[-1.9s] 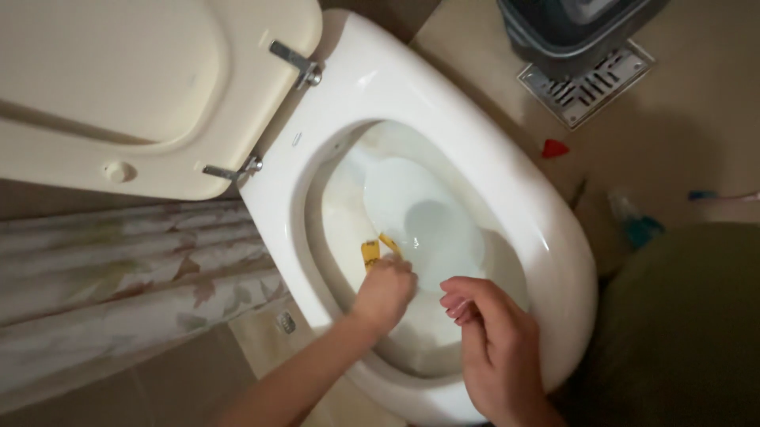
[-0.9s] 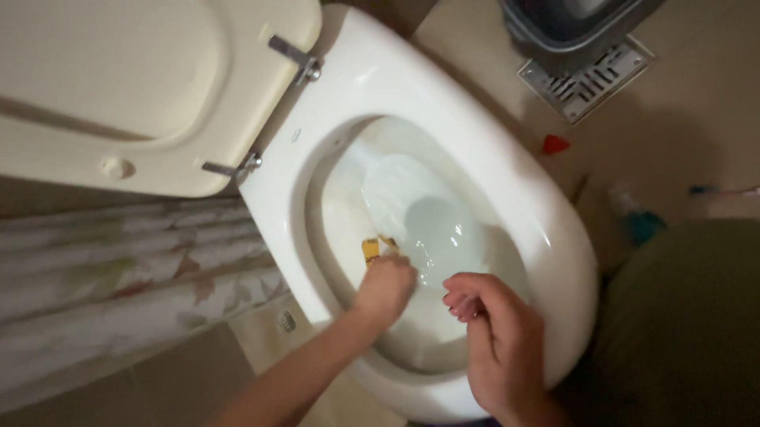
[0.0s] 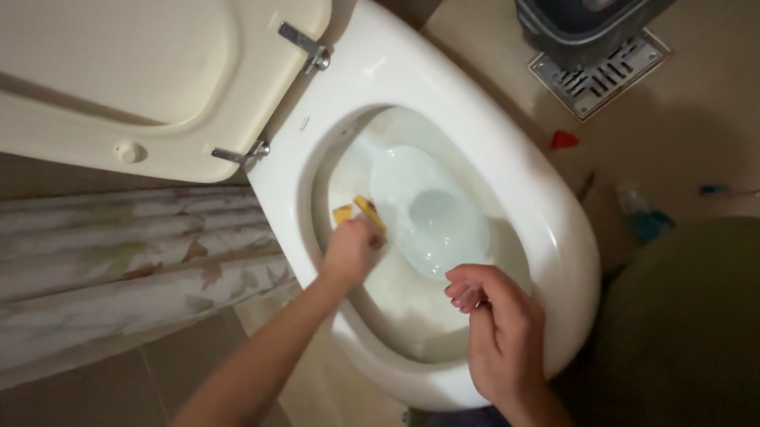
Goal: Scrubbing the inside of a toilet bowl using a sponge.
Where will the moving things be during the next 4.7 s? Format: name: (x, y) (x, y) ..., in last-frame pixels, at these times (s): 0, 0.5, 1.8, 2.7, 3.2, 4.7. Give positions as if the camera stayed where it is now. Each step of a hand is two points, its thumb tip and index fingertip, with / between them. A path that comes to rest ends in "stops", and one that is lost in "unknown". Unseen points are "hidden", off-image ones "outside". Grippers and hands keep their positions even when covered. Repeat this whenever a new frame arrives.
yellow scrubbing sponge: (357, 213) (354, 221) (380, 237) (396, 259) (393, 249) hidden
left hand: (372, 247)/(378, 245) (377, 248)/(380, 244) (377, 269)/(391, 264) (387, 275)/(404, 277) (387, 266)/(400, 267) (396, 273)/(404, 267)
right hand: (484, 299)/(458, 277) (482, 297)/(455, 280) (488, 305)/(460, 289) (489, 302)/(462, 282) (482, 296)/(460, 275) (455, 344)/(457, 325)

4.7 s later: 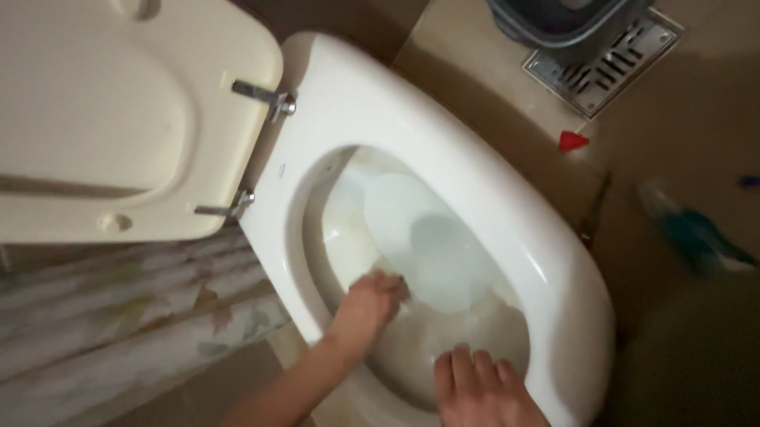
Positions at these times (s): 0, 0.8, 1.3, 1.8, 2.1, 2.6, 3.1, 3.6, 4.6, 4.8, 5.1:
yellow scrubbing sponge: hidden hidden (366, 286) (374, 262) (373, 273) (372, 291) (340, 225) (335, 232) (329, 240) stops
left hand: (391, 309)/(398, 302) (391, 312)/(401, 299) (396, 309)/(401, 306) (376, 283)/(383, 276) (386, 294)/(394, 287) (403, 308)/(403, 302) (347, 256)/(351, 249) (360, 264)/(368, 260) (370, 268)/(376, 261) (369, 271)/(376, 263) (375, 262)/(377, 258)
right hand: (456, 384)/(455, 363) (453, 362)/(454, 363) (452, 371)/(454, 364) (452, 372)/(453, 364) (453, 372)/(454, 363) (451, 368)/(456, 368) (460, 380)/(459, 366) (457, 379)/(462, 366) (454, 375)/(461, 368) (464, 377)/(463, 366) (470, 376)/(468, 365)

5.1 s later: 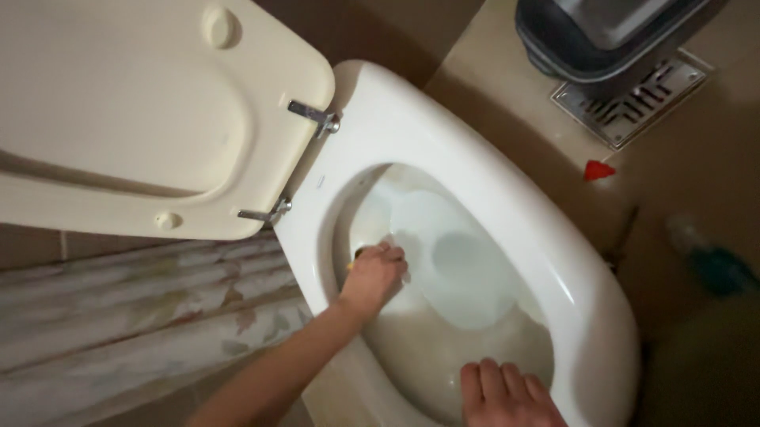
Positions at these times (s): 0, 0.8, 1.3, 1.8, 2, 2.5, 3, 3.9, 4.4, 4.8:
yellow scrubbing sponge: (357, 259) (357, 272) (360, 276) (353, 279) (347, 282) (328, 290) (416, 391) (387, 317) hidden hidden
left hand: (394, 281)/(397, 277) (391, 282)/(398, 280) (396, 289)/(401, 285) (397, 296)/(403, 287) (401, 307)/(406, 299) (335, 311)/(343, 295) (416, 381)/(416, 363) (351, 375)/(349, 368) stops
right hand: (484, 390)/(481, 380) (479, 389)/(482, 381) (485, 384)/(481, 376) (478, 382)/(481, 375) (479, 389)/(479, 374) (487, 396)/(485, 389) (415, 404)/(413, 345) (383, 346)/(375, 308) (401, 321)/(399, 295) (394, 320)/(389, 298)

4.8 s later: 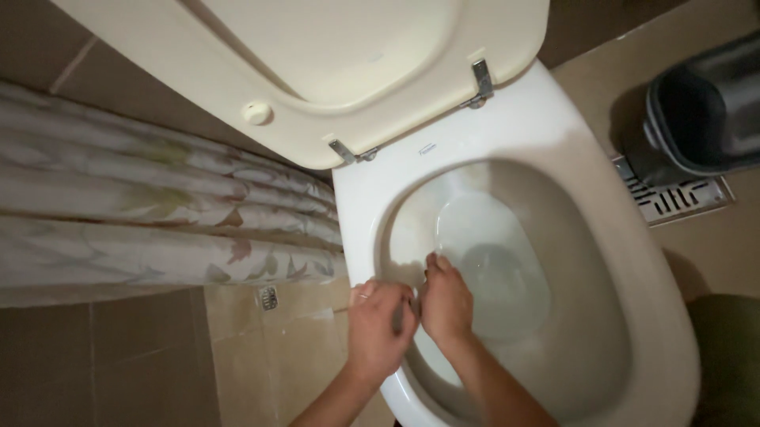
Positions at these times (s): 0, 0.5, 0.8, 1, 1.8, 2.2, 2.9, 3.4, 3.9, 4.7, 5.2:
right hand: (432, 275)/(431, 255) (440, 277)/(434, 252) (437, 274)/(432, 259) (439, 276)/(433, 252) (441, 277)/(435, 257) (436, 280)/(431, 254) (438, 282)/(430, 261) (432, 292)/(430, 271) (439, 280)/(432, 260) (449, 277)/(440, 264) (433, 264)/(432, 251)

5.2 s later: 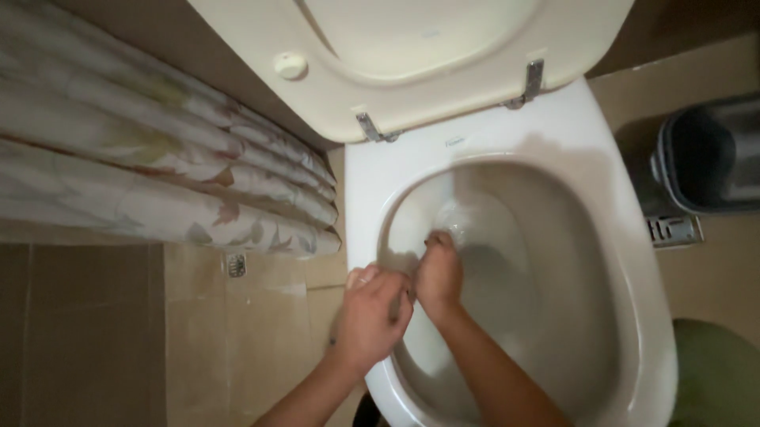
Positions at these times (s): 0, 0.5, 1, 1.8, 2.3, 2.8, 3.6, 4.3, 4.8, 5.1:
right hand: (429, 257)/(429, 243) (419, 243)/(429, 223) (429, 235)/(427, 228) (433, 245)/(429, 230) (429, 252)/(424, 240) (432, 258)/(422, 242) (434, 259)/(425, 245) (437, 262)/(428, 243) (437, 268)/(426, 242) (431, 260)/(424, 240)

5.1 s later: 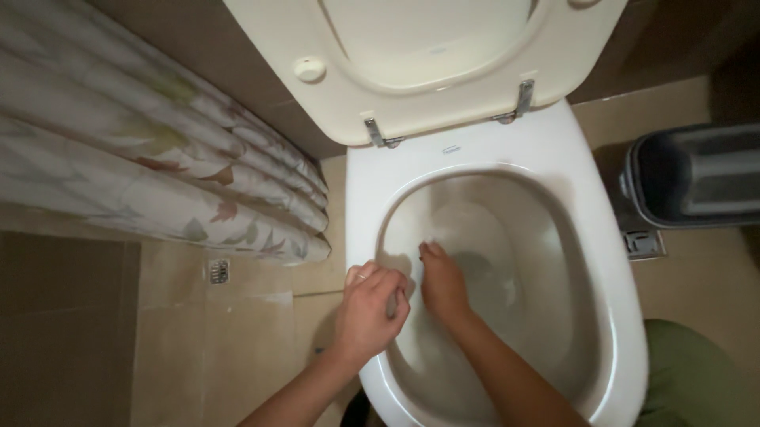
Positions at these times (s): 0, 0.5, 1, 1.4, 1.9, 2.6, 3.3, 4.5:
left hand: (400, 293)/(402, 290) (401, 294)/(402, 292) (401, 297)/(401, 294) (401, 293)/(400, 290) (398, 294)/(400, 291) (401, 293)/(402, 292) (402, 295)/(403, 293) (372, 287)/(367, 279)
right hand: (429, 265)/(421, 245) (430, 261)/(422, 245) (435, 264)/(425, 249) (434, 273)/(423, 253) (435, 268)/(425, 250) (436, 277)/(423, 263) (435, 279)/(428, 273) (524, 329)/(516, 306)

